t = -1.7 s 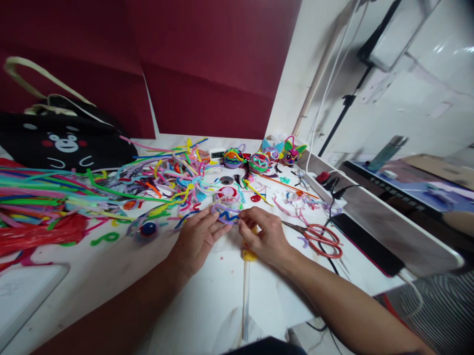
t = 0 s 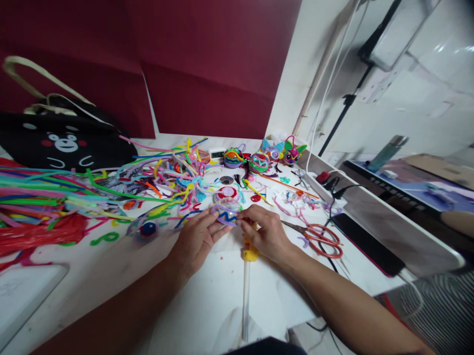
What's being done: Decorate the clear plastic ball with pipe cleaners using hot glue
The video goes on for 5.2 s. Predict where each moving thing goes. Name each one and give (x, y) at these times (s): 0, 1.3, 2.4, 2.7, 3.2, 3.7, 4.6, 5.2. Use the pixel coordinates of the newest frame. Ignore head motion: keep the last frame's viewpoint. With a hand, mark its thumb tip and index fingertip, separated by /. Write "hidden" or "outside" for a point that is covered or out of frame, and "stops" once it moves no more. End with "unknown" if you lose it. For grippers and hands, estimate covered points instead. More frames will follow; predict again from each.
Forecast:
left hand: (221, 213)/(218, 209) (228, 219)/(223, 203) (223, 216)/(217, 215) (219, 216)/(220, 211) (218, 215)/(220, 199) (219, 215)/(221, 206) (220, 213)/(224, 211) (218, 214)/(224, 210)
right hand: (241, 221)/(236, 222) (242, 218)/(238, 216) (240, 219)/(240, 213) (238, 217)/(244, 197) (237, 217)/(241, 194) stops

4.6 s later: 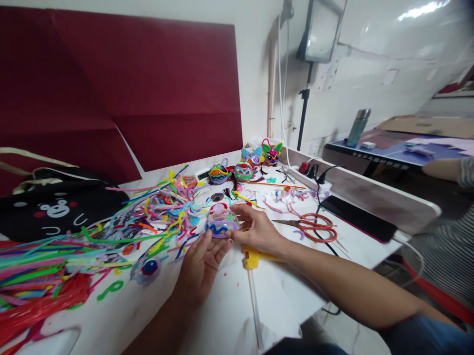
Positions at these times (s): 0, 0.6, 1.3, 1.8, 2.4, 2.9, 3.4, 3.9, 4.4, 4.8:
left hand: (213, 232)/(216, 230) (211, 234)/(215, 229) (212, 235)/(214, 229) (213, 235)/(214, 228) (213, 235)/(213, 231) (211, 235)/(213, 231) (220, 236)/(214, 237) (223, 236)/(220, 233) stops
right hand: (227, 236)/(228, 211) (227, 236)/(227, 211) (227, 236)/(228, 211) (228, 236)/(228, 211) (228, 236)/(228, 212) (227, 236)/(228, 213) (228, 236)/(228, 213) (229, 235)/(226, 228) (228, 238)/(226, 235) (230, 230)/(229, 234)

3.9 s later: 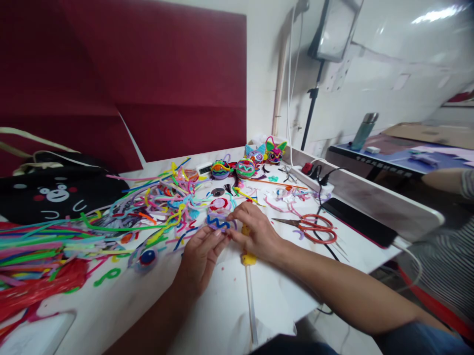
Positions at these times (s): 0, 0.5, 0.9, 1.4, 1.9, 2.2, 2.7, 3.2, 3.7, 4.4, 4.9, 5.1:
left hand: (223, 231)/(219, 227) (222, 229)/(217, 229) (224, 230)/(220, 229) (224, 231)/(220, 229) (225, 232)/(220, 229) (221, 228)/(216, 230) (218, 229)/(215, 228) (216, 229)/(213, 228) (216, 227)/(214, 226) (216, 227)/(217, 225) (211, 223)/(219, 217) (211, 222)/(220, 218)
right hand: (229, 229)/(227, 222) (228, 232)/(225, 230) (230, 225)/(229, 229) (230, 226)/(230, 231) (233, 230)/(231, 232) (234, 231)/(232, 234) (227, 232)/(233, 228) (228, 231)/(233, 211) (229, 230)/(232, 205) stops

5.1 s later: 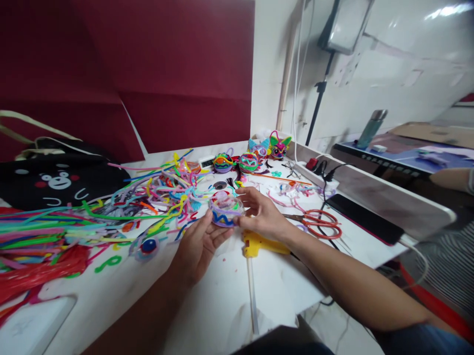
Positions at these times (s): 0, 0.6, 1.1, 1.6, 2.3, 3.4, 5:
left hand: (212, 213)/(222, 209) (213, 212)/(223, 212) (214, 212)/(221, 214) (214, 212)/(221, 218) (216, 212)/(218, 218) (210, 212)/(210, 217) (211, 209)/(208, 219)

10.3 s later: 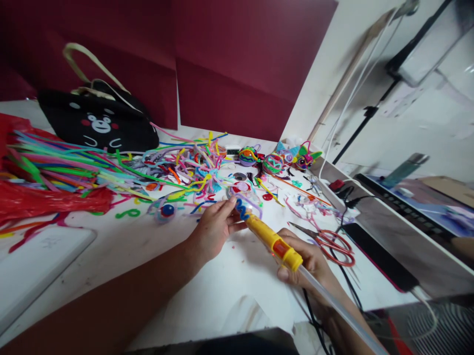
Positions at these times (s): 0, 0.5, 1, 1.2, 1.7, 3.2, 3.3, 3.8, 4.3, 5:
yellow hot glue gun: (273, 241) (274, 241) (277, 239) (278, 238) (283, 237) stops
right hand: (278, 276)/(268, 250) (279, 276)/(270, 251) (281, 275)/(275, 255) (285, 277)/(276, 256) (289, 273)/(278, 252) (285, 274)/(276, 248) (286, 274)/(276, 248) (285, 276)/(278, 250) (287, 275)/(278, 251) (291, 275)/(279, 248)

